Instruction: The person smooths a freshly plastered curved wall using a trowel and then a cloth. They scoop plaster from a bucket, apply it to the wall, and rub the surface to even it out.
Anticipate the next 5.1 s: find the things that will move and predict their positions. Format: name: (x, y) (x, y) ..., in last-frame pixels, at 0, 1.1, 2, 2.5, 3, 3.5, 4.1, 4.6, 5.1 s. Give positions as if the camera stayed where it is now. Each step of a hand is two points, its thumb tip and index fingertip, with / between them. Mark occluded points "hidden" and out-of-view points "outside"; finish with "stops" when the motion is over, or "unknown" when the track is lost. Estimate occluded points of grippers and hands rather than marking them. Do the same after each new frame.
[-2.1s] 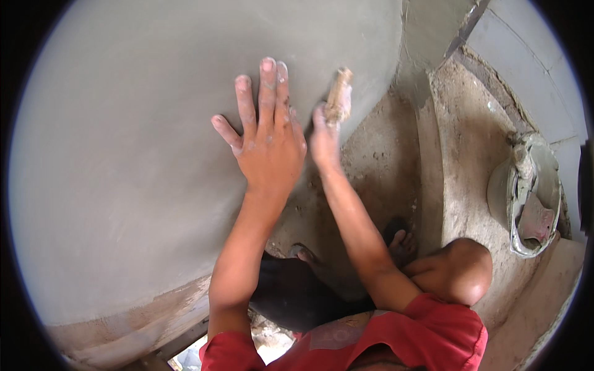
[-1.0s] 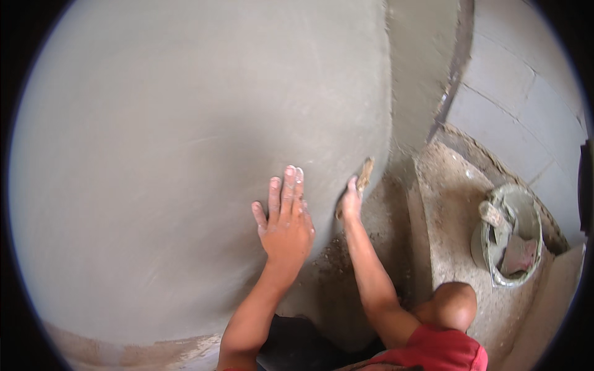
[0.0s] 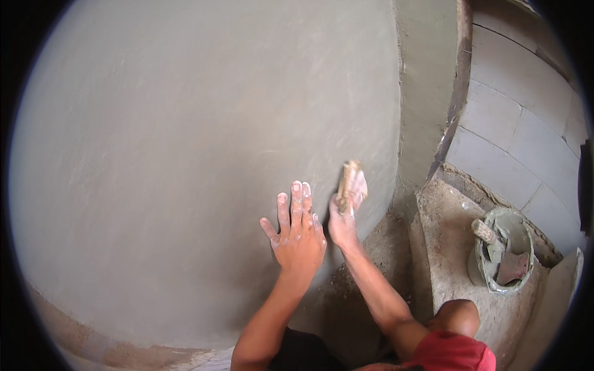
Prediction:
folded beige cloth pad: (350, 185) (374, 101) (361, 123) (338, 128) (333, 98) (334, 70) (372, 68) (361, 50) (329, 59)
left hand: (313, 220)/(303, 188) (314, 219)/(300, 186) (317, 217)/(304, 184) (318, 214)/(305, 183) (307, 201)/(284, 170) (249, 161)/(215, 120) (249, 162)/(222, 111) (268, 146)/(244, 102) (269, 140)/(246, 90)
right hand: (338, 190)/(359, 169) (349, 119)/(371, 93) (331, 135)/(351, 103) (323, 137)/(342, 98) (317, 123)/(334, 81) (309, 98)/(328, 45) (346, 69)/(369, 49) (335, 62)/(354, 42) (312, 78)/(329, 43)

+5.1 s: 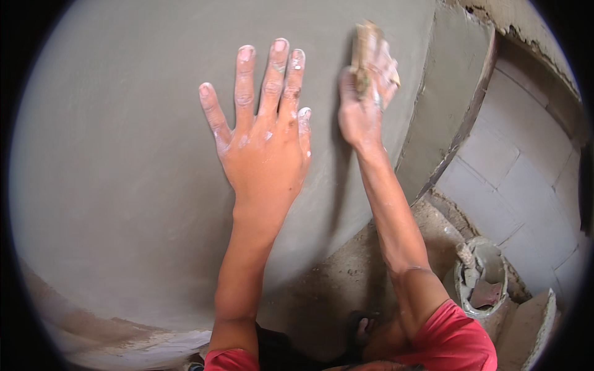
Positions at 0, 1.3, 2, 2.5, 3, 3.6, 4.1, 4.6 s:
folded beige cloth pad: (369, 59) (383, 74) (303, 113) (297, 117) (354, 102) (380, 75) (341, 70) (319, 108)
left hand: (300, 112)/(298, 57) (268, 118)/(250, 66) (236, 105)/(208, 55) (238, 107)/(208, 56) unknown
right hand: (349, 71)/(373, 46) (348, 81)/(380, 52) (293, 138)/(299, 82) (284, 135)/(299, 80) (314, 119)/(345, 79) (341, 83)/(379, 58) (310, 92)/(338, 48) (295, 123)/(317, 73)

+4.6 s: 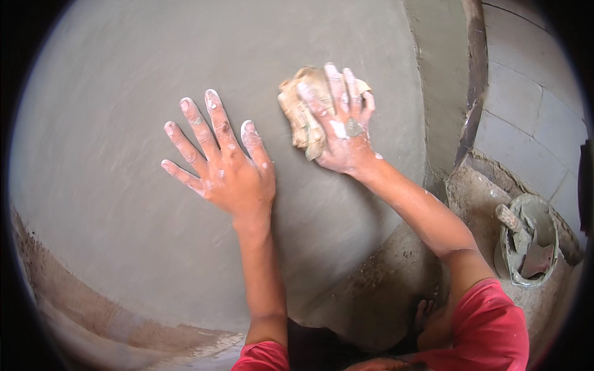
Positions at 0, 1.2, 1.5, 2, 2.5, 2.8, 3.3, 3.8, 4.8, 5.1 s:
folded beige cloth pad: (316, 108) (366, 54) (308, 94) (359, 65) (361, 34) (315, 81) (371, 38) (334, 35) (328, 118) (323, 48)
right hand: (303, 127)/(300, 79) (338, 73)/(360, 35) (299, 116)/(291, 69) (334, 89)/(347, 48) (336, 45)/(357, 18) (302, 104)/(299, 57) (348, 49)/(369, 25) (316, 58)/(332, 21) (313, 136)/(313, 93) (303, 69)/(315, 25)

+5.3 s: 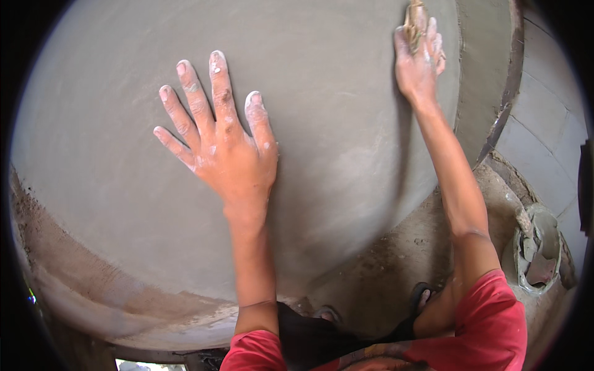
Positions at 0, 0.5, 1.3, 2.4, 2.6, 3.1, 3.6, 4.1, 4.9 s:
folded beige cloth pad: (418, 24) (371, 10) (397, 17) (329, 62) (370, 20) (327, 57) (391, 20) (360, 20) (379, 22)
left hand: (250, 98)/(220, 57) (254, 97)/(224, 55) (259, 94)/(230, 54) (260, 89)/(230, 50) (258, 91)/(229, 53) (259, 89)/(232, 51) (259, 94)/(234, 56) (260, 91)/(235, 52) (257, 85)/(231, 48)
right hand: (388, 30)/(414, 8) (346, 16)/outside (374, 22)/outside (320, 80)/(318, 26) (350, 34)/(371, 0) (316, 80)/(312, 22) (361, 37)/(385, 1) (336, 37)/outside (354, 23)/outside

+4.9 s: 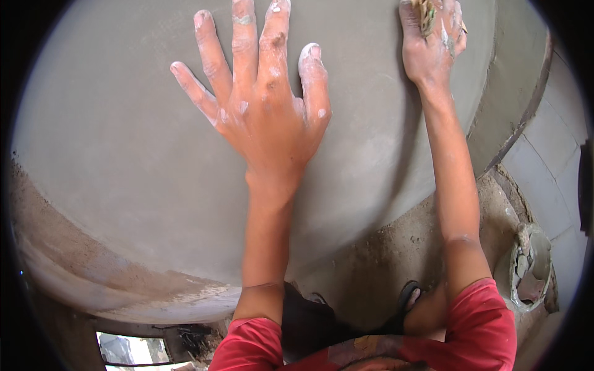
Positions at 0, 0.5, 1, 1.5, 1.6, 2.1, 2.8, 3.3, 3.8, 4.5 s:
folded beige cloth pad: (429, 16) (374, 27) (445, 18) (421, 16) (439, 24) (376, 23) (382, 37) (431, 26) (396, 23) (384, 31)
left hand: (298, 45)/outside (309, 52)/(283, 2) (310, 58)/(284, 9) (313, 50)/(296, 3) unknown
right hand: (404, 10)/outside (362, 44)/outside (417, 20)/outside (394, 4)/outside (414, 5)/outside (359, 37)/outside (366, 55)/(383, 4) (409, 19)/outside (380, 34)/outside (370, 44)/outside

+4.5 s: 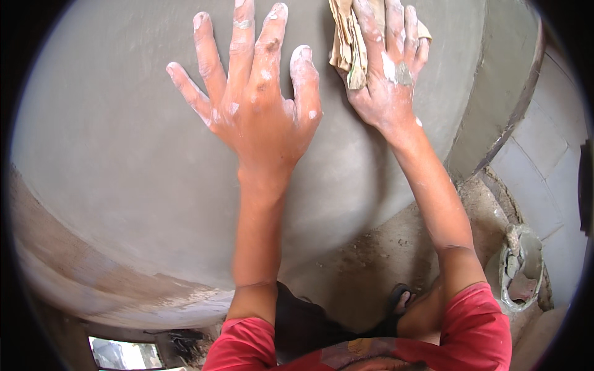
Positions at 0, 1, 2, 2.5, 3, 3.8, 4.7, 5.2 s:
folded beige cloth pad: (366, 37) (379, 42) (415, 44) (418, 35) (361, 26) (363, 25) (402, 40) (403, 43)
right hand: (352, 50)/(369, 1) (362, 26)/outside (389, 39)/(422, 14) (403, 13)/outside (349, 42)/outside (349, 45)/outside (374, 56)/(404, 17) (387, 55)/(416, 16)

